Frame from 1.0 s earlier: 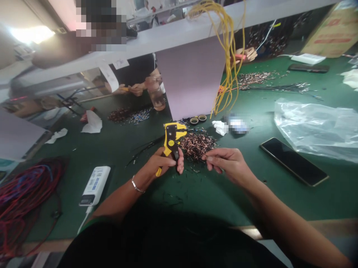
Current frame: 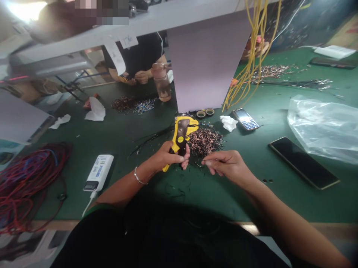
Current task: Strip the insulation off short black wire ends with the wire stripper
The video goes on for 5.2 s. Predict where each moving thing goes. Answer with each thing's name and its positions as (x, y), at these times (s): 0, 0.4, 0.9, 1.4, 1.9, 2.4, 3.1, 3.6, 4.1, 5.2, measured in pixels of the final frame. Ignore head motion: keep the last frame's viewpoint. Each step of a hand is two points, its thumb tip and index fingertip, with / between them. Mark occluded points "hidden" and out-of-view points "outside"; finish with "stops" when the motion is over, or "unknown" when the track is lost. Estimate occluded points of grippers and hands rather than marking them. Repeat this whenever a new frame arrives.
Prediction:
yellow and black wire stripper: (182, 133) (181, 132) (184, 136) (185, 140) (185, 139) (186, 141) (185, 140) (186, 140) (187, 142) (175, 124)
short black wire: (201, 163) (201, 162) (215, 145) (214, 147) (214, 148) (212, 149) (211, 148) (212, 148) (213, 150) (202, 153)
left hand: (187, 161)/(189, 153) (186, 160)/(187, 151) (175, 166)/(190, 161) (176, 169)/(192, 164) (176, 169)/(191, 165) (178, 171)/(192, 166) (179, 169)/(190, 165) (181, 170)/(189, 167) (185, 173)/(188, 168) (172, 149)/(187, 140)
right hand: (205, 163)/(203, 165) (203, 163)/(202, 166) (220, 146)/(218, 145) (217, 149)/(216, 148) (218, 149)/(217, 148) (217, 151)/(215, 149) (216, 151)/(215, 149) (216, 151)/(215, 149) (217, 150)/(215, 150) (206, 156)/(203, 157)

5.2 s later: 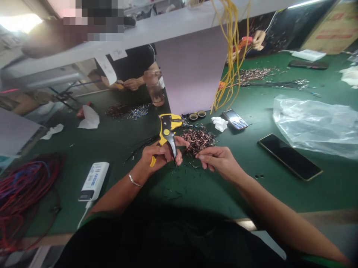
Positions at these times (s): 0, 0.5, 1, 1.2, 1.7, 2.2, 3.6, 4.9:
yellow and black wire stripper: (167, 128) (166, 130) (174, 133) (171, 131) (173, 134) (178, 139) (202, 153) (203, 153)
short black wire: (195, 155) (193, 159) (193, 153) (194, 154) (188, 156) (188, 154) (186, 154) (180, 145)
left hand: (165, 152)/(180, 142) (168, 155)/(179, 145) (174, 160)/(187, 146) (170, 158)/(185, 146) (175, 161)/(186, 150) (184, 166)/(186, 161) (187, 159)/(187, 155) (178, 148)/(182, 147)
right hand: (199, 157)/(197, 158) (196, 160)/(195, 162) (197, 155)/(195, 157) (197, 154)/(195, 157) (191, 162)/(190, 164) (192, 159)/(190, 153) (197, 162)/(191, 158) (199, 172)/(188, 153)

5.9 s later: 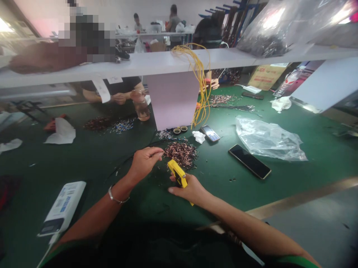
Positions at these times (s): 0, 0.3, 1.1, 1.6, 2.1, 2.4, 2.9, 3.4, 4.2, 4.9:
yellow and black wire stripper: (184, 174) (182, 177) (184, 166) (184, 174) (190, 162) (190, 164) (186, 164) (188, 164) (188, 166) (192, 155)
short black wire: (163, 152) (164, 152) (166, 151) (164, 149) (167, 151) (168, 152) (168, 154) (169, 154) (169, 157) (167, 155)
left hand: (162, 153)/(164, 154) (162, 153)/(165, 153) (164, 152)/(166, 154) (163, 151)/(165, 153) (162, 153)/(167, 154) (164, 153)/(168, 156) (165, 154)/(170, 156) (166, 155)/(171, 157) (166, 157)/(170, 159) (164, 156)/(166, 162)

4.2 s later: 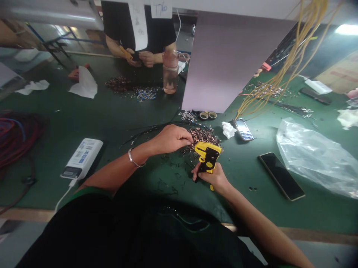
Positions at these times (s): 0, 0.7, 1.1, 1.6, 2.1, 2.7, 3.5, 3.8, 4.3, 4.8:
yellow and black wire stripper: (210, 158) (221, 148) (218, 147) (212, 145) (212, 147) (211, 148) (211, 145) (215, 148) (211, 154) (211, 155)
left hand: (189, 141)/(192, 145) (188, 140)/(188, 147) (190, 145)/(189, 152) (192, 150)/(189, 157) (193, 152)/(191, 158) (194, 152)/(192, 159) (190, 141)/(194, 146) (188, 136)/(191, 139) (189, 140)/(193, 144) (189, 141)/(193, 144)
right hand: (197, 176)/(196, 172) (202, 162)/(201, 158) (200, 159)/(198, 157) (197, 157)/(196, 157) (199, 158)/(197, 158) (199, 160)/(198, 162) (199, 159)/(199, 158) (200, 165)/(199, 160) (196, 170)/(195, 166) (196, 168)/(197, 169)

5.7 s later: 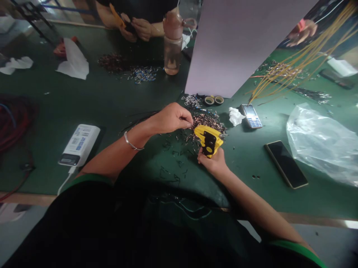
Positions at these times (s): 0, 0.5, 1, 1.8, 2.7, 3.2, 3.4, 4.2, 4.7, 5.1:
yellow and black wire stripper: (209, 143) (219, 136) (238, 129) (236, 131) (215, 136) (222, 135) (218, 135) (215, 136) (217, 136) (218, 137)
short black wire: (193, 124) (194, 121) (200, 131) (196, 123) (198, 124) (198, 124) (198, 125) (201, 131) hidden hidden
left hand: (190, 125)/(192, 128) (192, 122)/(193, 127) (198, 131)/(199, 136) (192, 122)/(193, 128) (191, 124)/(194, 130) (191, 124)/(193, 130) (192, 124)/(194, 130) (194, 131)/(196, 136) (200, 140)/(198, 147) (201, 141)/(199, 148)
right hand: (198, 155)/(201, 157) (202, 151)/(203, 149) (216, 141)/(211, 140) (212, 144)/(212, 142) (201, 157)/(198, 143) (207, 156)/(200, 143) (207, 155)/(200, 144) (202, 156)/(198, 148) (203, 155)/(204, 153) (203, 154)/(206, 154)

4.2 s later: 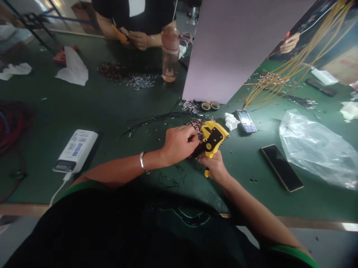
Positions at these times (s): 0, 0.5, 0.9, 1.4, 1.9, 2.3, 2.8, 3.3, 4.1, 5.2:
yellow and black wire stripper: (212, 140) (214, 141) (214, 141) (210, 142) (204, 141) (202, 142) (203, 141) (203, 141) (211, 143) (210, 146)
left hand: (192, 135)/(193, 141) (197, 144)/(195, 151) (198, 145)/(196, 152) (197, 145)/(197, 152) (196, 144)/(193, 151) (199, 144)/(196, 151) (199, 144)/(197, 151) (200, 143)/(198, 150) (193, 128)/(196, 130) (194, 129)/(196, 131)
right hand: (199, 160)/(195, 152) (200, 160)/(201, 157) (201, 158)/(204, 158) (201, 153)/(204, 157) (201, 152)/(205, 154) (202, 153)/(202, 148) (202, 152)/(203, 149) (202, 151)/(206, 154) (203, 162)/(199, 154) (197, 161)/(201, 159)

